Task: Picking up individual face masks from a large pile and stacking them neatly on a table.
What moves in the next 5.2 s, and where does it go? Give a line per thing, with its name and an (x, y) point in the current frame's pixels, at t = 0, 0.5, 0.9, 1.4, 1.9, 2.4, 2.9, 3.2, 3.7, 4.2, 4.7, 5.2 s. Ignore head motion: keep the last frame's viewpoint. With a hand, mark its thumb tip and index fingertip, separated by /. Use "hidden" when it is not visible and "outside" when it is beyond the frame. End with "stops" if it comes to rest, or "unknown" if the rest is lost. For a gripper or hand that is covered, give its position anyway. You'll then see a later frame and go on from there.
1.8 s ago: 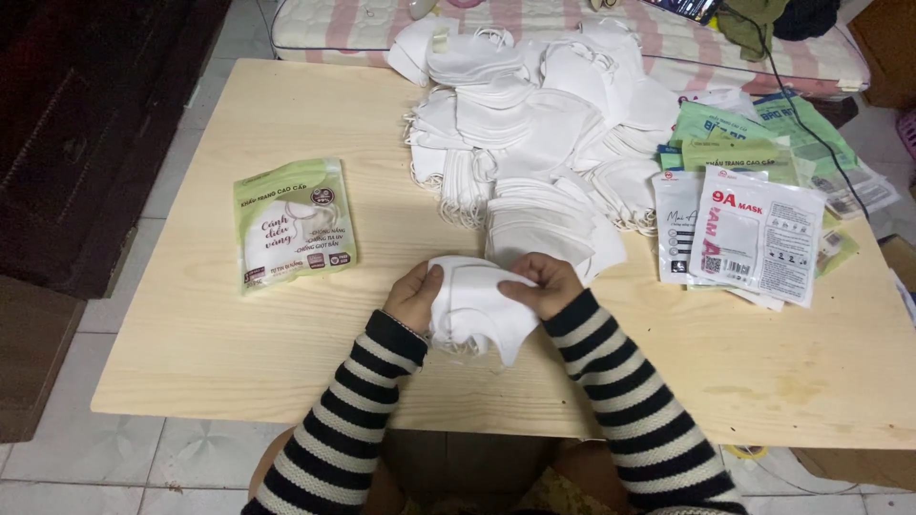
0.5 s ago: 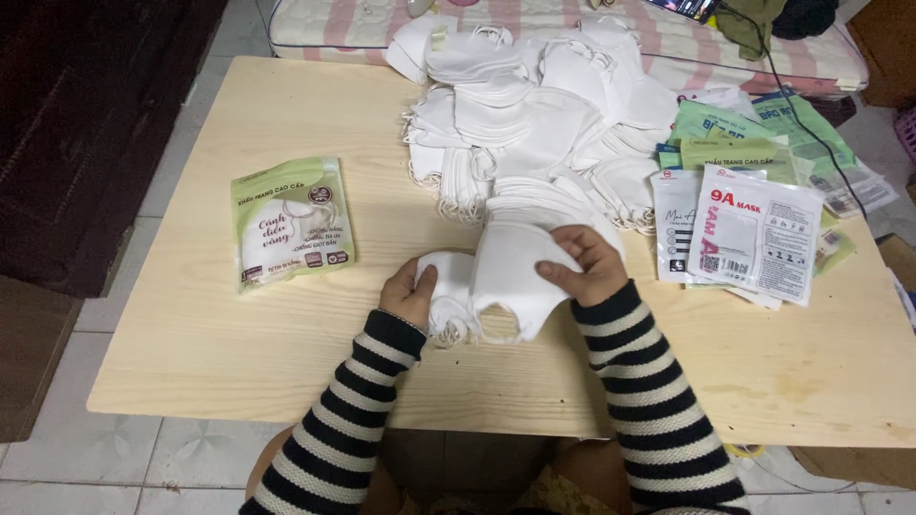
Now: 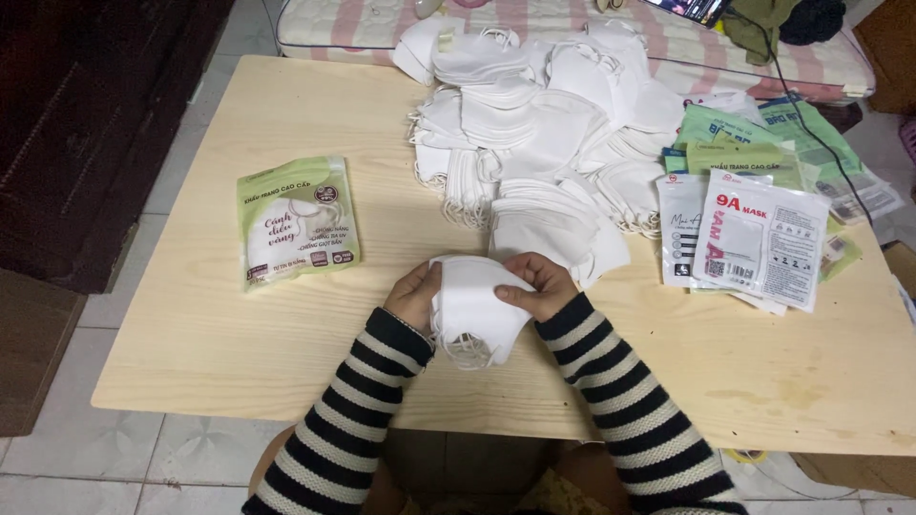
white face mask: hidden hidden (532, 245) (532, 245) (536, 261) (496, 302) (488, 316) hidden hidden hidden hidden hidden
white face mask: hidden hidden hidden hidden hidden hidden (527, 249) (530, 254) (538, 265) (543, 258) (513, 301) (488, 322)
left hand: (441, 261)/(455, 258) (445, 261)/(458, 261) (446, 262)/(458, 265) (461, 279)/(463, 271) (454, 282)/(470, 279) (456, 261)/(467, 266) (468, 277)/(475, 286) (461, 274)/(468, 282) (455, 275)/(460, 278) (452, 273)/(459, 277) (455, 266)/(465, 273) (472, 273)/(476, 294)
right hand: (497, 292)/(504, 268) (483, 287)/(494, 263) (483, 291)/(491, 262) (531, 257)/(544, 231) (562, 248)/(568, 250) (516, 278)/(525, 266) (541, 262)/(559, 225) (551, 241)/(557, 239) (564, 243)/(572, 231) (573, 235)/(578, 238) (529, 264)/(532, 257) (501, 283)/(505, 276)

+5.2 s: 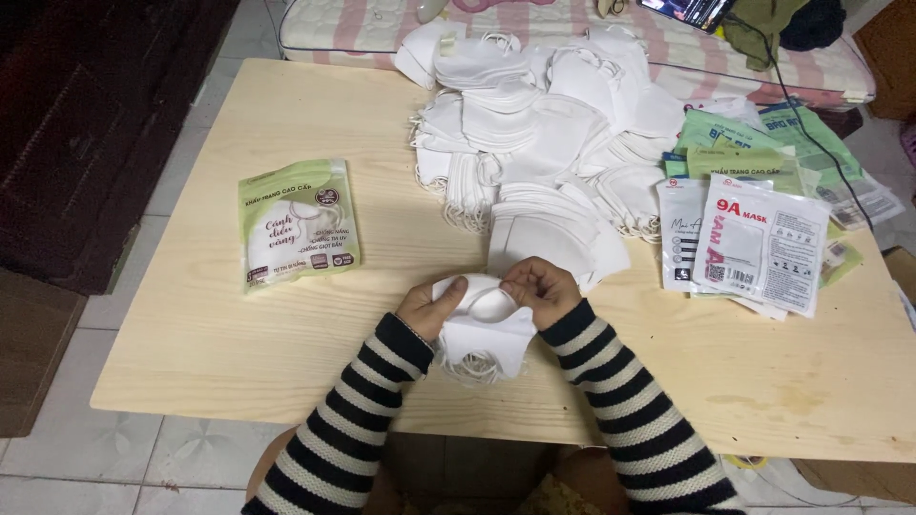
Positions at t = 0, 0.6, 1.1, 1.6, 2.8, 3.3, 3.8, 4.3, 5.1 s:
stack of white face masks: (478, 329) (478, 320) (467, 311) (475, 323) (471, 316) (480, 321) (476, 321) (477, 312) (483, 314)
white face mask: (532, 246) (532, 246) (547, 261) (488, 320) hidden hidden hidden hidden hidden
white face mask: hidden hidden hidden (532, 246) (527, 252) (492, 313) hidden hidden hidden
white face mask: hidden hidden hidden hidden hidden (526, 246) (526, 246) (540, 240) (490, 298)
left hand: (473, 275)/(476, 296) (475, 284)/(482, 281) (465, 267)/(459, 267) (483, 289)/(477, 296) (456, 273)/(460, 271) (461, 276)/(462, 275) (462, 277)/(462, 274) (459, 271)/(462, 269) (464, 274)/(471, 276)
right hand: (501, 284)/(505, 278) (553, 261)/(567, 229) (574, 242)/(588, 231) (496, 293)/(503, 283) (568, 243)/(580, 234) (539, 255)/(555, 241) (547, 258)/(563, 238) (573, 234)/(576, 232) (510, 278)/(516, 280)

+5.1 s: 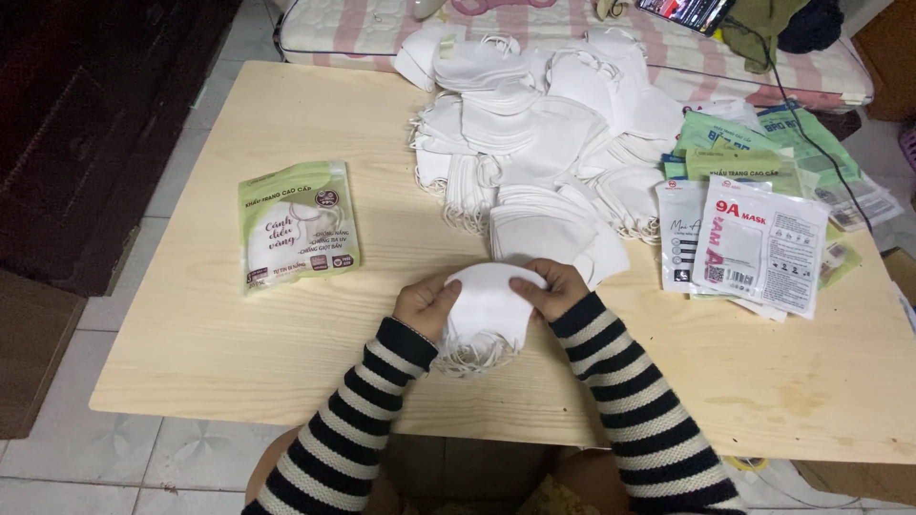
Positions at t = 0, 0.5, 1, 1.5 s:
left hand: (463, 278)/(471, 280) (460, 276)/(462, 278) (462, 278)/(463, 281) (447, 272)/(453, 271)
right hand: (510, 282)/(515, 284) (547, 255)/(572, 216) (548, 258)/(562, 220) (565, 239)/(578, 236)

